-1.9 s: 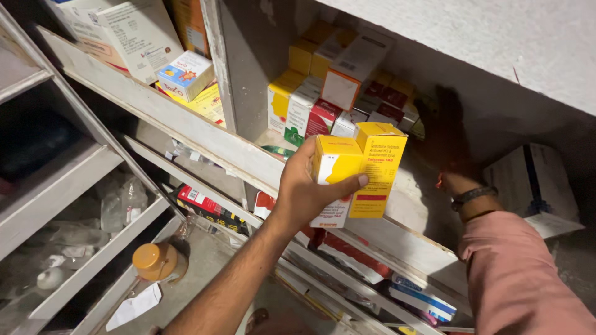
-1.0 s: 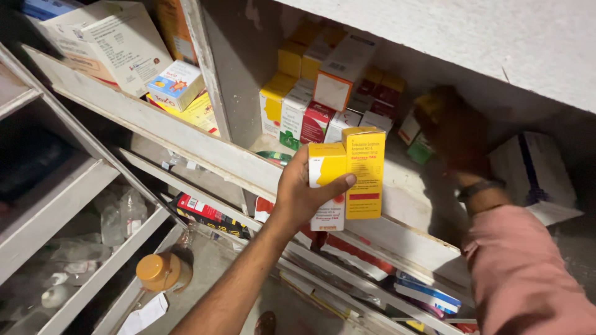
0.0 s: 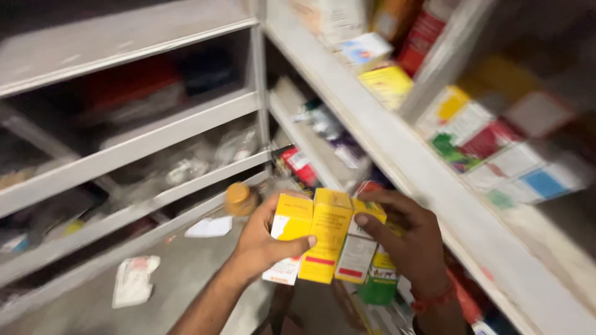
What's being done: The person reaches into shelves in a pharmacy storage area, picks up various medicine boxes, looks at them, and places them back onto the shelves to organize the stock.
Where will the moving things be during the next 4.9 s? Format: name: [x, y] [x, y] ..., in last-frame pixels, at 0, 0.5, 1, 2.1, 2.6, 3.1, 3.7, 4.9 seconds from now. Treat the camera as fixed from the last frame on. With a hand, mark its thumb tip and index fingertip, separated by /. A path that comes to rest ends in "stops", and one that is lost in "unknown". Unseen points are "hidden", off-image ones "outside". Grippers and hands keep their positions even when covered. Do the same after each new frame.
yellow and white medicine box: [289, 237] outside outside outside outside outside stops
yellow medicine box with red stripe: [325, 235] [68, 274] outside outside outside outside outside outside
white and green syrup box with yellow top: [359, 244] [88, 265] outside outside outside outside outside outside
green and yellow Vimax box: [382, 274] [135, 279] outside outside outside outside outside outside
left hand: [311, 241]/[308, 204] [32, 289]/[19, 255] outside outside outside outside outside outside
right hand: [361, 221]/[362, 200] [74, 264]/[75, 218] outside outside outside outside outside outside

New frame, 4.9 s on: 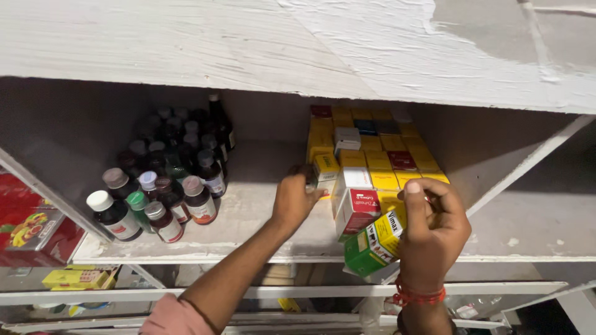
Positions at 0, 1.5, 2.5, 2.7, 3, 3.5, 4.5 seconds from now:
white and green syrup box with yellow top: [325, 174] [318, 153] stops
green and yellow Vimax box: [376, 244] [329, 193] hidden hidden hidden hidden hidden
left hand: [324, 192]/[314, 173] [321, 216]/[314, 184] outside outside outside unknown
right hand: [414, 185]/[411, 184] [365, 186]/[360, 187] outside outside unknown

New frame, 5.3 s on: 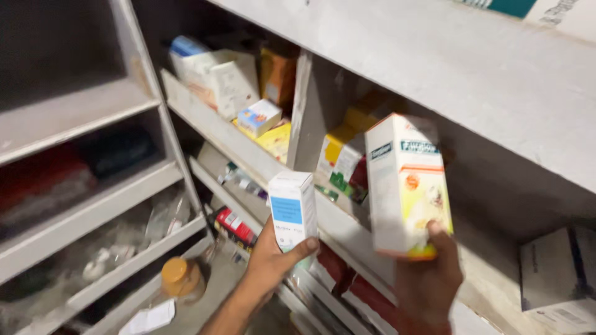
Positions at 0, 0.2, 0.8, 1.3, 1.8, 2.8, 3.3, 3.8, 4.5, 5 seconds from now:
white box with blue label: [293, 212] [269, 238] outside outside outside outside outside outside outside hidden
Himalaya Furglow box: [409, 186] [317, 230] outside outside outside outside outside outside outside hidden
left hand: [315, 244]/[301, 210] [281, 265]/[272, 229] outside outside outside outside outside outside outside outside
right hand: [432, 232]/[416, 203] [327, 270]/[343, 232] outside outside outside outside outside outside outside outside

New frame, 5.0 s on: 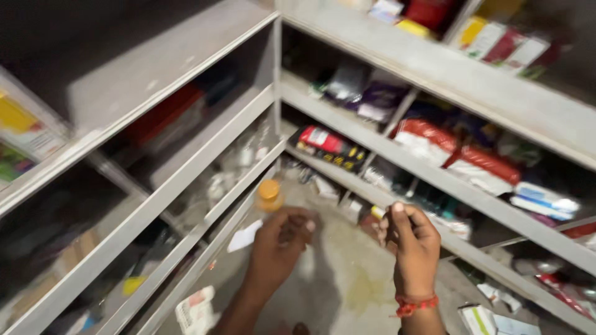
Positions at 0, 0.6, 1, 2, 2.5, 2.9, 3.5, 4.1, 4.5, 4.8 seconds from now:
green bottle with green cap: hidden hidden hidden [521, 33] [521, 33] [533, 29] [564, 5] outside hidden hidden
left hand: [307, 226]/[308, 213] [493, 119]/[491, 113] [591, 9]/[585, 1] outside outside outside outside [541, 1]/outside outside outside
right hand: [399, 208]/[390, 214] outside outside outside outside [553, 18]/[548, 9] outside outside outside outside

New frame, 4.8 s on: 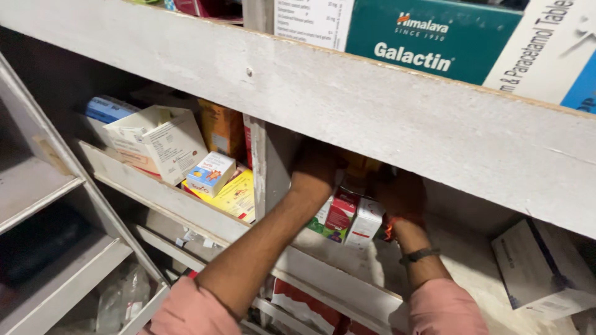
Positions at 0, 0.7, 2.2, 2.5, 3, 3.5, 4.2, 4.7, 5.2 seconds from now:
left hand: [334, 162]/[340, 147] [345, 156]/[340, 146] outside outside unknown
right hand: [373, 171]/[390, 159] [375, 176]/[390, 167] outside outside unknown

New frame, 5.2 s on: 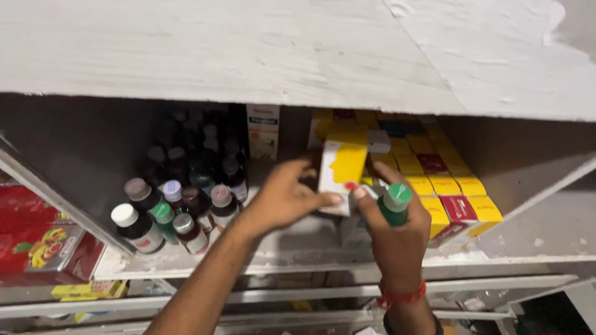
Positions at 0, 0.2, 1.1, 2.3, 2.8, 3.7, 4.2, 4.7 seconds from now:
yellow and white box with face silhouette: [342, 170] [315, 144] [316, 136] [316, 136] [316, 136] hidden hidden hidden
green bottle with green cap: [394, 205] [405, 199] [387, 223] [194, 227] [198, 219] hidden hidden hidden
left hand: [337, 198]/[325, 162] [315, 166]/[299, 135] [342, 197]/[341, 162] [153, 215]/[148, 202] [221, 239]/[221, 231] outside outside outside
right hand: [361, 190]/[379, 167] [374, 182]/[380, 174] [348, 215]/[373, 201] [210, 247]/[221, 226] [281, 261]/[287, 253] outside unknown

